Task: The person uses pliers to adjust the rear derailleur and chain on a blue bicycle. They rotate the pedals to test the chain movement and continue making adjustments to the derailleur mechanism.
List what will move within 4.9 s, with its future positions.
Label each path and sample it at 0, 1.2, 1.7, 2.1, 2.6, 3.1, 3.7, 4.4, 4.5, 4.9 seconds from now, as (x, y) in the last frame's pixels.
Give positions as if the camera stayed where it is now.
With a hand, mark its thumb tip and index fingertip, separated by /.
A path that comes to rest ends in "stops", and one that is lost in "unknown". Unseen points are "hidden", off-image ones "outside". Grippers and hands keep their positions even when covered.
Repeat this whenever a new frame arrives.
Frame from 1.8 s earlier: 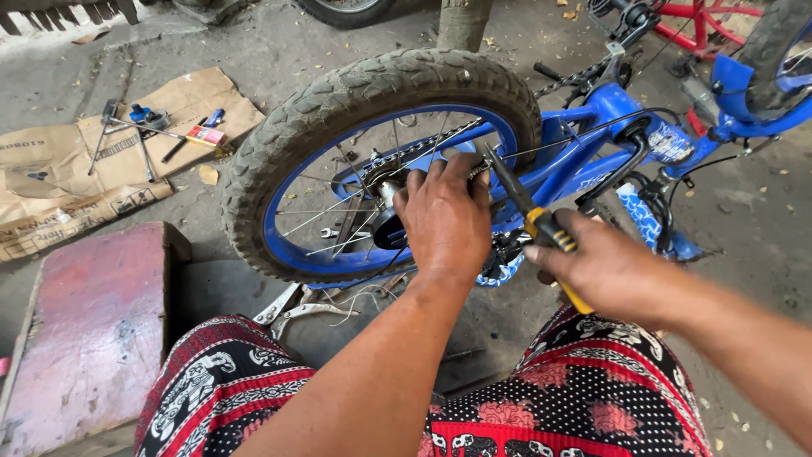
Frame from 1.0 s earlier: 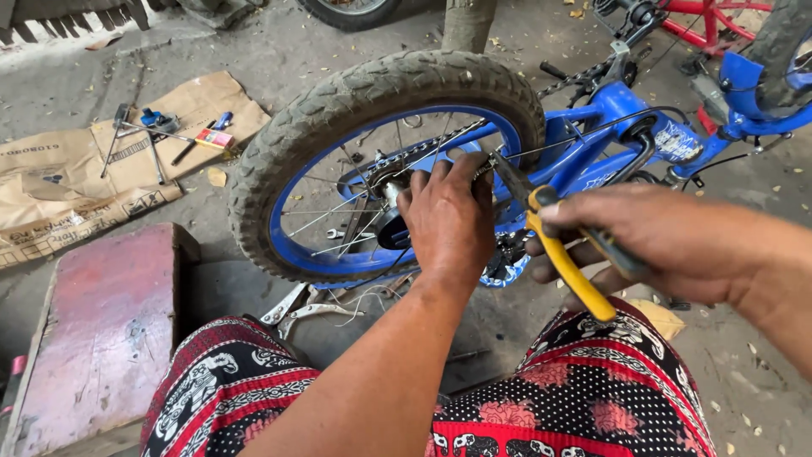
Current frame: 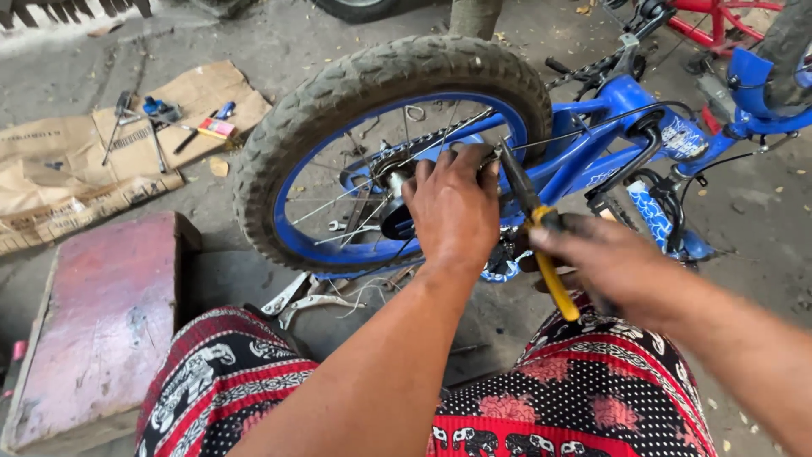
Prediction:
yellow and black long-nose pliers: (543, 222) (540, 219) (551, 207) (529, 216) (548, 218) (541, 223) (540, 227) (546, 215) (542, 214) (516, 211)
right hand: (538, 232)/(536, 242) (528, 240)/(527, 235) (561, 216)/(546, 236) (519, 250)/(527, 227) (547, 230)/(535, 231) (538, 257)/(537, 253) (533, 255)/(523, 245) (541, 227)/(530, 231) (534, 238)/(531, 241) (503, 240)/(511, 219)

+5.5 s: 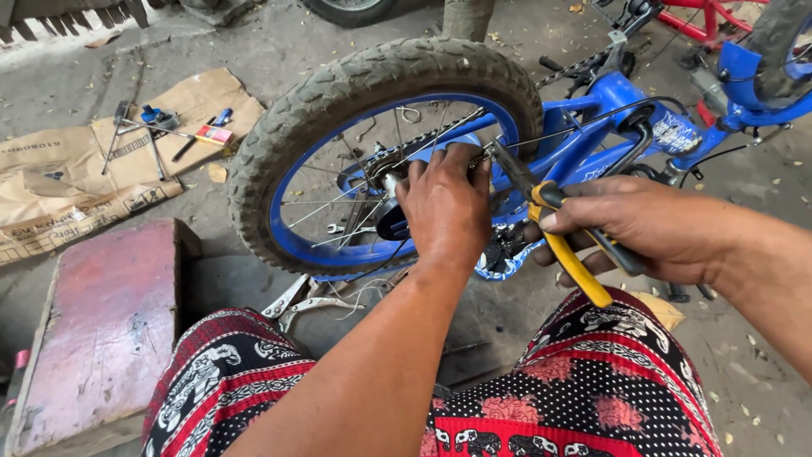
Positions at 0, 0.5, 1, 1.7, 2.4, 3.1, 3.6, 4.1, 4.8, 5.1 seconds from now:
yellow and black long-nose pliers: (548, 207) (535, 223) (540, 222) (541, 217) (546, 202) (527, 216) (540, 226) (546, 225) (547, 205) (545, 200)
right hand: (549, 212)/(544, 226) (530, 261)/(531, 243) (534, 234)/(529, 233) (533, 246)/(543, 248) (545, 188)/(539, 217) (515, 247)/(521, 225) (525, 252)/(531, 254) (532, 247)/(531, 249) (541, 197)/(533, 222) (534, 192)/(536, 222)

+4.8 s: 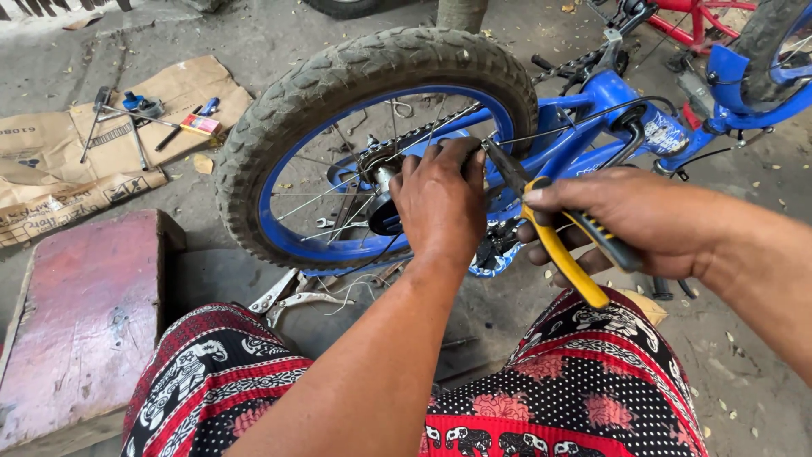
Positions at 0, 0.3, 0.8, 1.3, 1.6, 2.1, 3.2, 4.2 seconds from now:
yellow and black long-nose pliers: (542, 203) (540, 199) (530, 219) (523, 213) (526, 231) (522, 243) (501, 244) (500, 238)
left hand: (479, 155)/(475, 149) (480, 156)/(472, 154) (479, 164)/(456, 133) (462, 166)/(451, 131) (458, 162)/(454, 136) (448, 180)/(446, 157) (446, 172)/(441, 167) (446, 164)/(444, 166)
right hand: (536, 195)/(528, 220) (530, 190)/(531, 220) (519, 241)/(526, 239) (506, 234)/(516, 222) (513, 252)/(526, 250) (515, 257)/(505, 255) (492, 256)/(480, 252) (490, 251)/(477, 249)

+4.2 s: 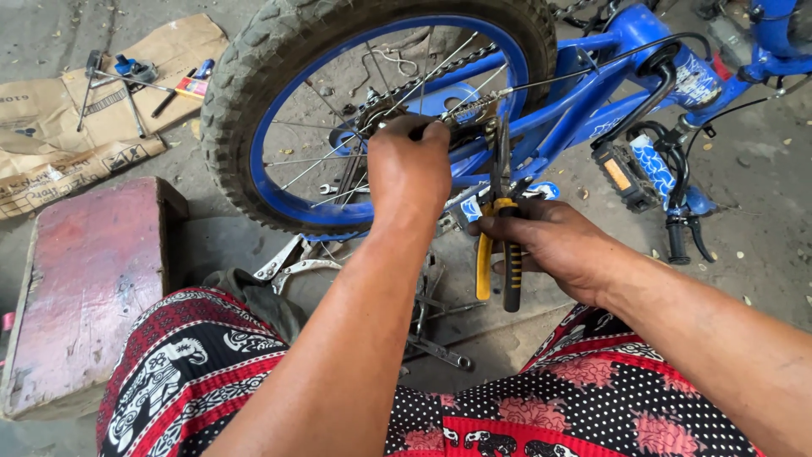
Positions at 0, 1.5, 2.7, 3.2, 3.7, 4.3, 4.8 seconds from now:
yellow and black long-nose pliers: (501, 208) (534, 202) (530, 208) (534, 215) stops
left hand: (438, 125)/(438, 128) (444, 137)/(437, 136) (442, 153)/(440, 142) (446, 150)/(443, 141) (442, 152)/(437, 147) stops
right hand: (489, 222)/(477, 221) (517, 208)/(524, 240) (515, 217)/(525, 242) (516, 226)/(529, 250) stops

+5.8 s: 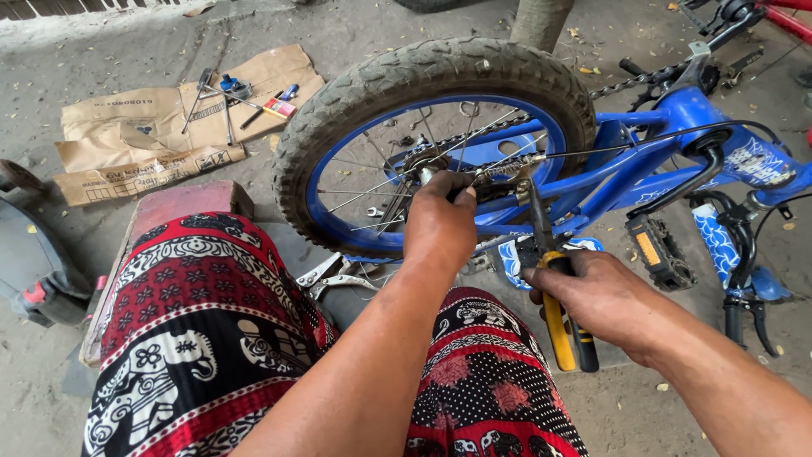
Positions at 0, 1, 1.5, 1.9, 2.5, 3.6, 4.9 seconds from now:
yellow and black long-nose pliers: (548, 259) (559, 254) (555, 248) (554, 247) (558, 241) (547, 226) (573, 222)
right hand: (526, 269)/(538, 295) (557, 283)/(542, 273) (551, 277)/(538, 269) (549, 276)/(539, 267) (553, 270)/(544, 267) (520, 248)/(546, 244) (566, 238)/(560, 243)

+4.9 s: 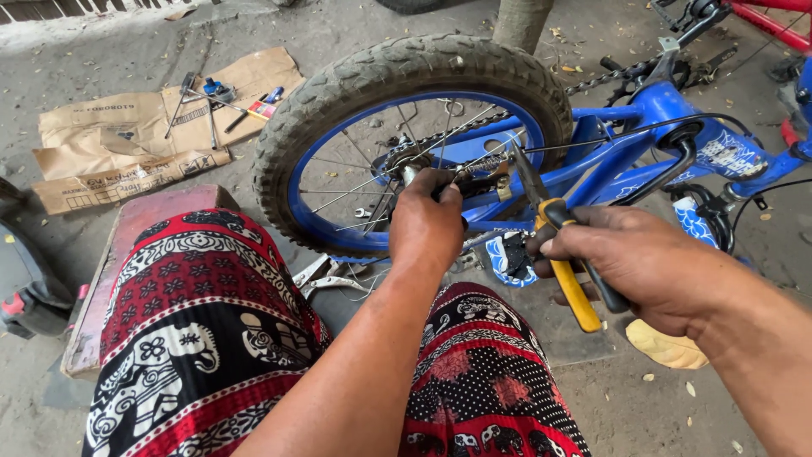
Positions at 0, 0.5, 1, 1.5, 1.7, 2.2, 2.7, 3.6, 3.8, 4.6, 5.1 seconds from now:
yellow and black long-nose pliers: (556, 221) (536, 224) (538, 221) (539, 224) (538, 225) (541, 224) (541, 224) (541, 222) (537, 222) (533, 238) (419, 307)
left hand: (452, 187)/(448, 177) (455, 187)/(449, 176) (475, 203)/(480, 162) (474, 189)/(468, 147) (479, 205)/(477, 166) (487, 197)/(473, 150) (495, 224)/(481, 159) (502, 236)/(478, 158) (508, 227)/(476, 155) (526, 208)/(509, 233) (444, 267)/(440, 265)
right hand: (549, 236)/(544, 242) (517, 244)/(539, 241) (521, 246)/(542, 246) (523, 248)/(540, 243) (523, 248)/(540, 247) (523, 246)/(544, 259) (521, 243)/(538, 252) (525, 245)/(541, 255) (521, 245)/(541, 250) (526, 251)/(511, 259) (419, 302)/(401, 306)

